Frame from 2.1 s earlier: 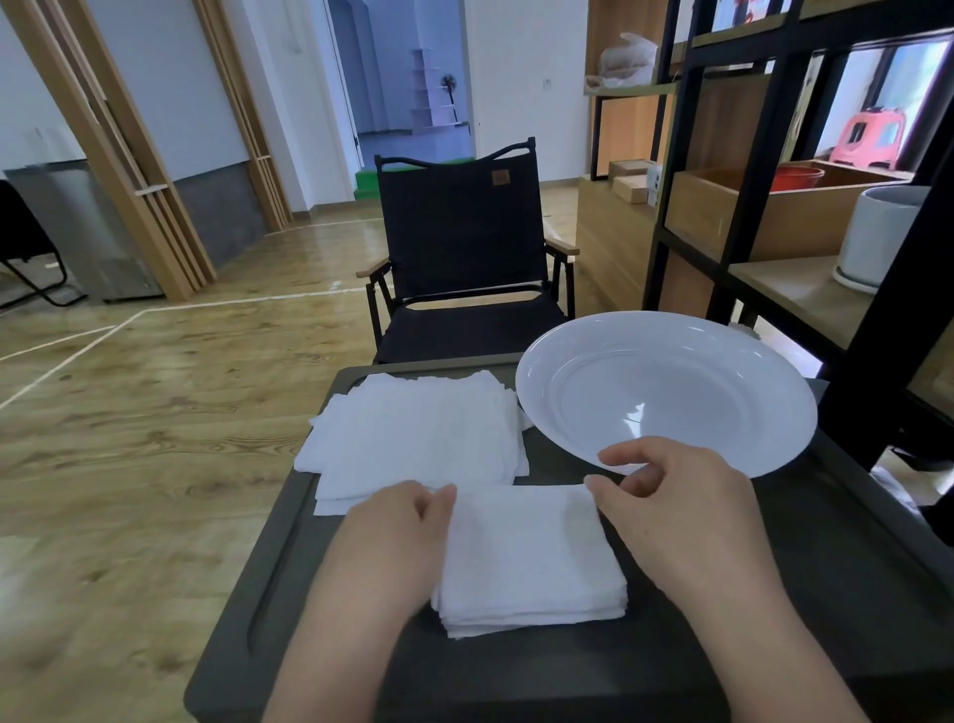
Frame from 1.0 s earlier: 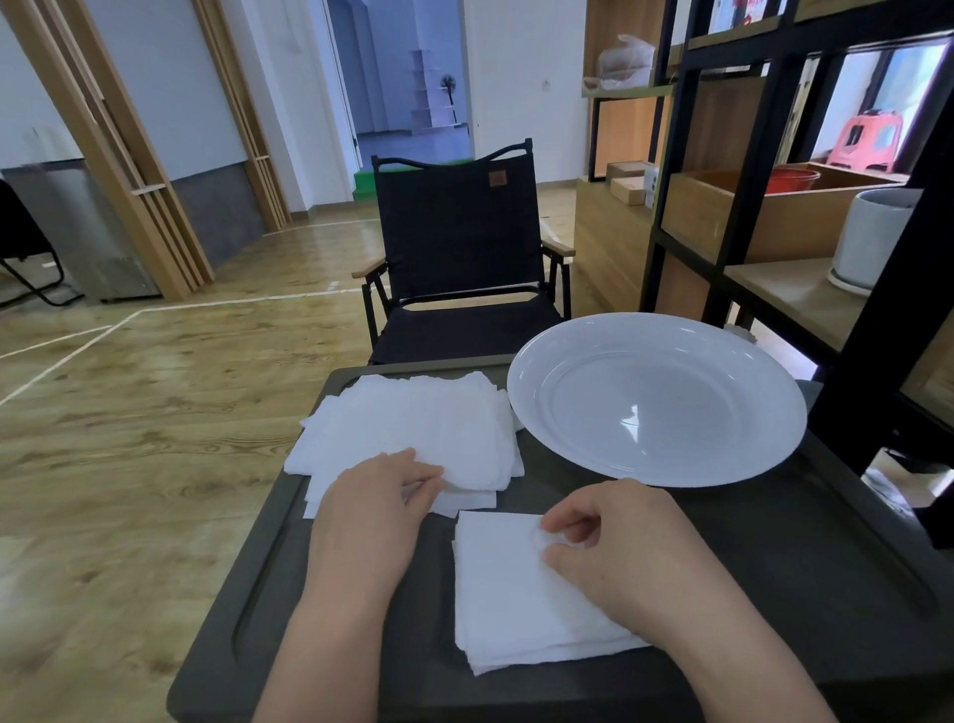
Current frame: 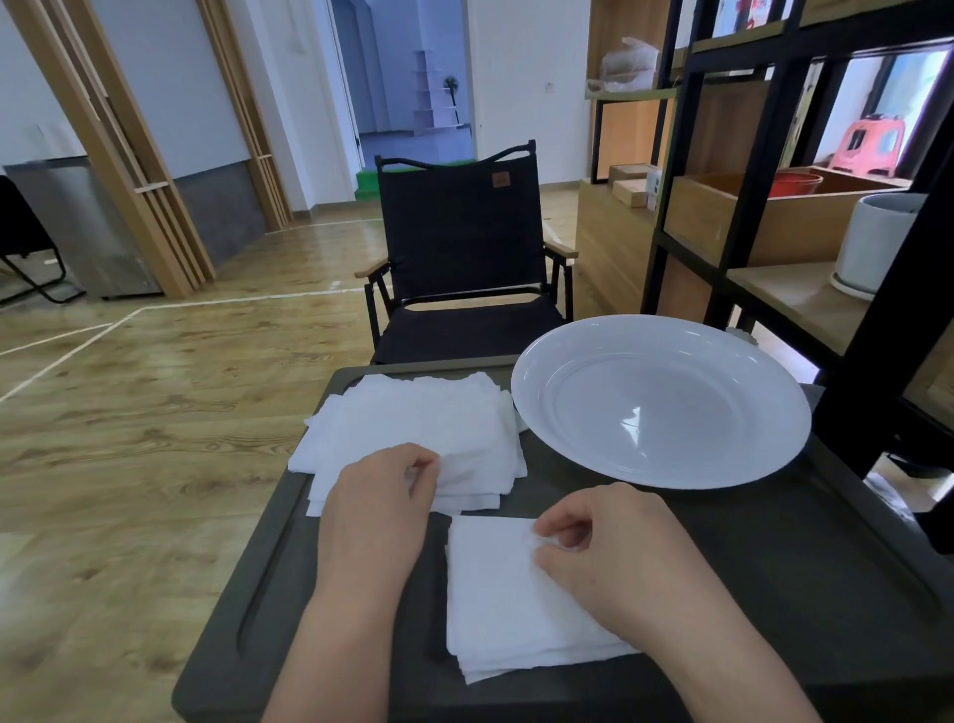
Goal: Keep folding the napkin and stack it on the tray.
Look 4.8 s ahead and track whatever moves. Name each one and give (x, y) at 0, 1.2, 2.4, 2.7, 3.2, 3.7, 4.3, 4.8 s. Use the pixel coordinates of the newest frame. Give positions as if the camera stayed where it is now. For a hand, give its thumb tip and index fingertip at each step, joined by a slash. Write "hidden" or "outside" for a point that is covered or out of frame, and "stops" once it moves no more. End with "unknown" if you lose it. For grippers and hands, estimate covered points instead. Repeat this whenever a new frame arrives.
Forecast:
stack of folded white napkins: (522, 599) (546, 631) (546, 631) (546, 631) (546, 631) (546, 631) (546, 631) (536, 576)
white napkin: (414, 426) (522, 492) (545, 570) (545, 572) (544, 575) (543, 577) (544, 578) (538, 565)
left hand: (427, 457)/(438, 457) (514, 479)/(508, 437) (464, 508)/(458, 563) (466, 505)/(460, 558) (465, 513)/(456, 562) (450, 480)/(433, 517) (448, 492)/(424, 538) (468, 505)/(440, 569)
right hand: (538, 535)/(528, 515) (537, 484)/(528, 422) (578, 522)/(613, 557) (579, 523)/(605, 548) (586, 517)/(635, 553) (585, 492)/(606, 497) (597, 500)/(620, 523) (605, 530)/(629, 571)

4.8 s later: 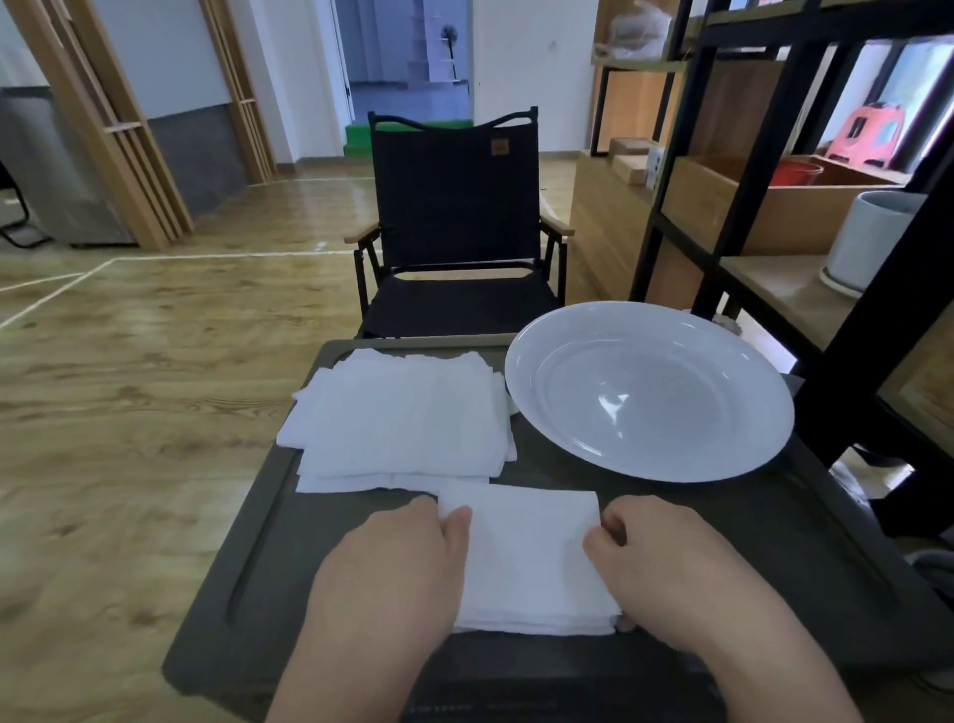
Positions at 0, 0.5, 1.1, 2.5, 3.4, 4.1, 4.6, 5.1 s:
stack of folded white napkins: (528, 566) (528, 590) stops
white napkin: (407, 416) (419, 418) (431, 429) (504, 518) (521, 510) (523, 547) stops
left hand: (460, 491)/(431, 552) (404, 467)/(400, 409) (392, 408)/(413, 414) (407, 424)/(462, 411) (448, 445)/(473, 475) (475, 516)/(449, 526) (427, 467)/(394, 405) (408, 459)/(407, 423)
right hand: (592, 519)/(613, 559) (581, 465)/(589, 495) (558, 448)/(559, 478) (539, 469)/(550, 365) (578, 453)/(541, 483) (560, 526)/(583, 518) (563, 485)/(593, 449) (534, 477)/(549, 465)

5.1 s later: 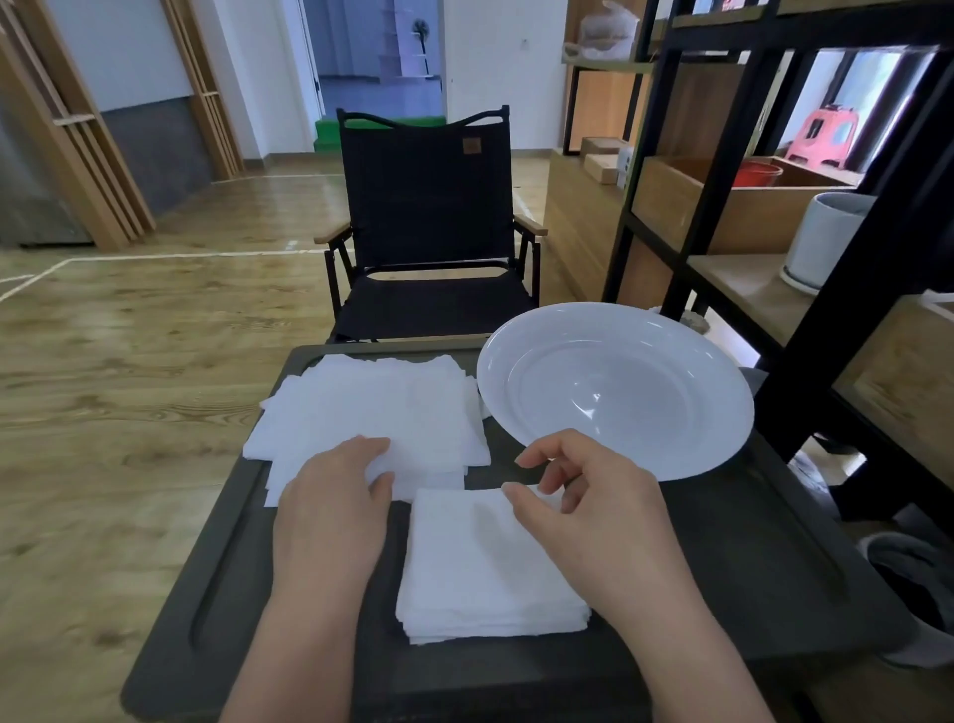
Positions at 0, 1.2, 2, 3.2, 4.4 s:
white napkin: (380, 417) (398, 429) (476, 488) (485, 519) (490, 552)
left hand: (379, 468)/(378, 431) (372, 420)/(383, 425) (399, 402)/(458, 418) (463, 459)/(463, 443) (364, 453)/(356, 443)
right hand: (505, 484)/(519, 472) (505, 478)/(520, 461) (522, 486)/(496, 419) (517, 468)/(520, 408) (530, 488)/(570, 507)

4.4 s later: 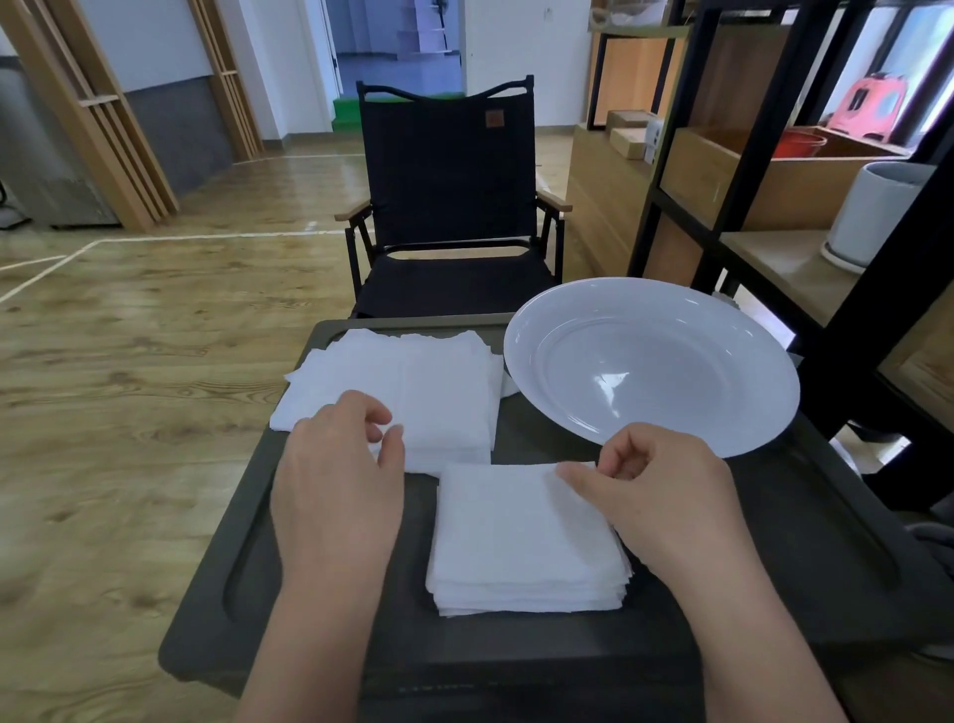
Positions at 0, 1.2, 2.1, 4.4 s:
white napkin: (522, 525) (536, 541) hidden hidden
white napkin: (405, 391) (459, 426) (533, 470) hidden
white napkin: hidden hidden (378, 370) (527, 465)
left hand: (391, 424)/(384, 414) (421, 370)/(464, 369) (488, 419)/(484, 408) (505, 446)/(495, 397)
right hand: (561, 462)/(603, 482) (518, 424)/(569, 329) (583, 406)/(557, 407) (581, 417)/(563, 399)

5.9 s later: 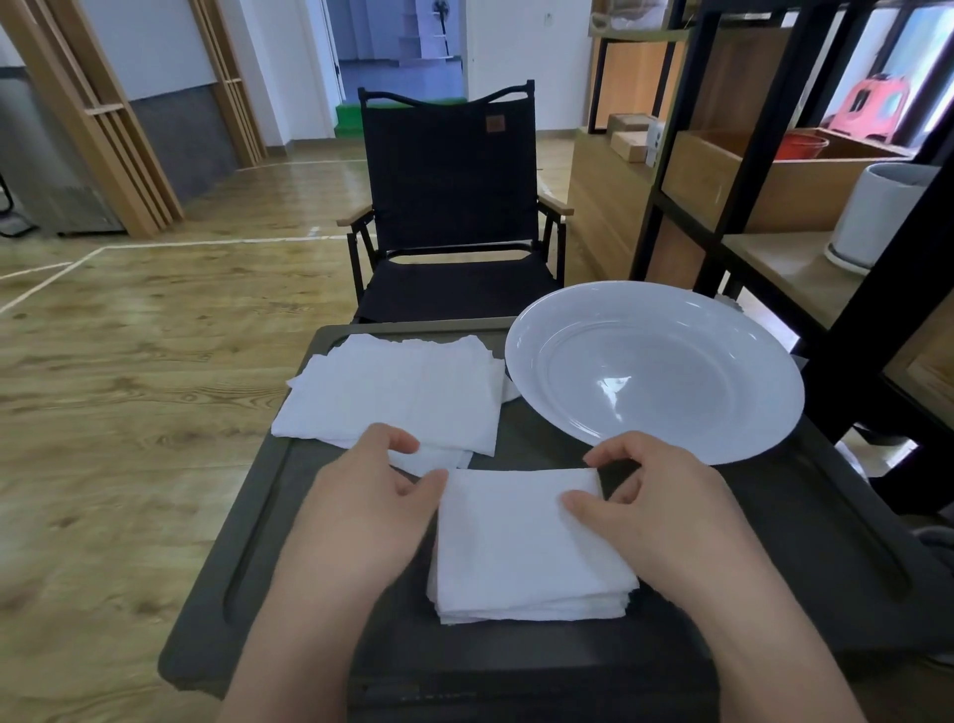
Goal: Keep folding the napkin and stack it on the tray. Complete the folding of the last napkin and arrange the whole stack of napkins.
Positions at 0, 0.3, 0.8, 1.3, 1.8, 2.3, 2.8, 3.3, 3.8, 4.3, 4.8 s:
white napkin: (405, 392) (405, 392) (409, 387) (428, 385) (517, 484) (535, 464) (543, 473) (525, 527) stops
left hand: (436, 460)/(417, 438) (393, 458)/(409, 443) (427, 448)/(451, 405) (388, 399)/(402, 390) (443, 383)/(457, 329) (503, 454)/(508, 421) (494, 413)/(494, 429) (435, 427)/(431, 424) (399, 445)/(399, 386) (386, 493)/(406, 444) (400, 428)/(411, 434)
right hand: (564, 485)/(582, 454) (571, 452)/(591, 436) (564, 444)/(582, 437) (562, 441)/(569, 434) (534, 447)/(576, 327) (550, 445)/(544, 402) (577, 425)/(557, 426) (578, 473)/(586, 490) (590, 437)/(596, 451) (581, 431)/(581, 447) (600, 421)/(600, 437)

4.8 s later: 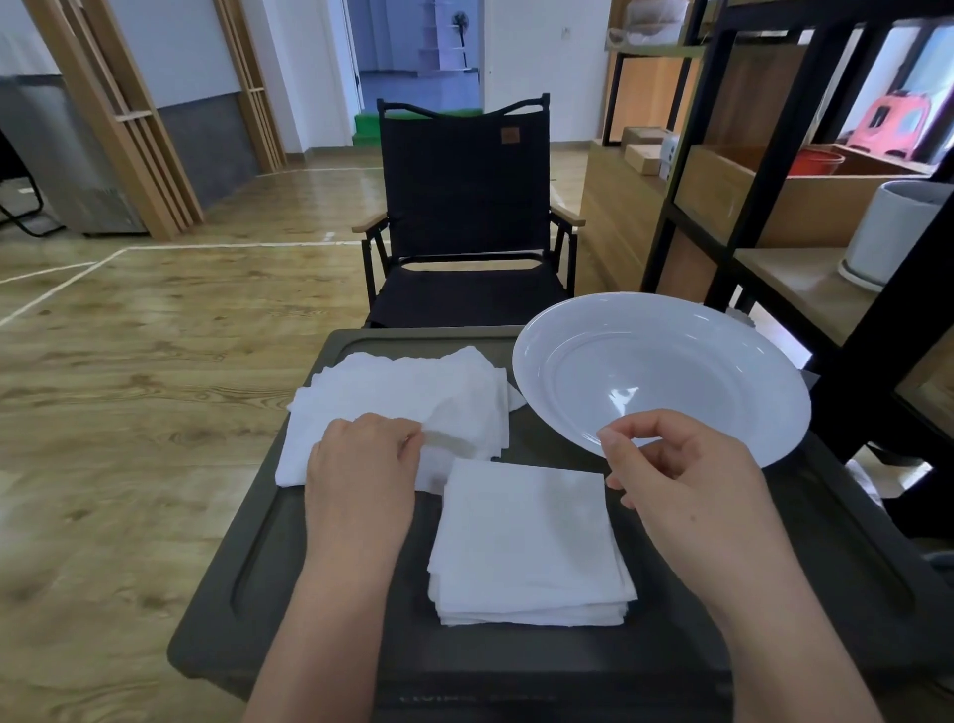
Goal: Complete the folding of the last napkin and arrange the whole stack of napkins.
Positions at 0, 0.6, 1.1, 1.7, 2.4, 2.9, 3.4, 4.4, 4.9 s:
white napkin: (402, 410) (399, 406) (436, 414) (515, 470) (536, 487) (530, 532) (530, 532) hidden hidden
white napkin: hidden hidden hidden hidden (406, 398) (406, 398) (414, 404) (489, 540) (465, 499)
left hand: (406, 431)/(417, 438) (379, 453)/(406, 423) (386, 355)/(427, 361) (493, 445)/(486, 417) (474, 437)/(480, 475) (416, 449)/(387, 448) (407, 442)/(409, 393) (504, 423)/(511, 411) (416, 393)/(435, 343)
right hand: (603, 429)/(602, 445) (598, 433)/(596, 450) (546, 434)/(565, 366) (555, 444)/(568, 371) (565, 477)/(554, 430) (604, 449)/(613, 436) (616, 426)/(614, 440) (530, 440)/(480, 422) (535, 477)/(510, 406)

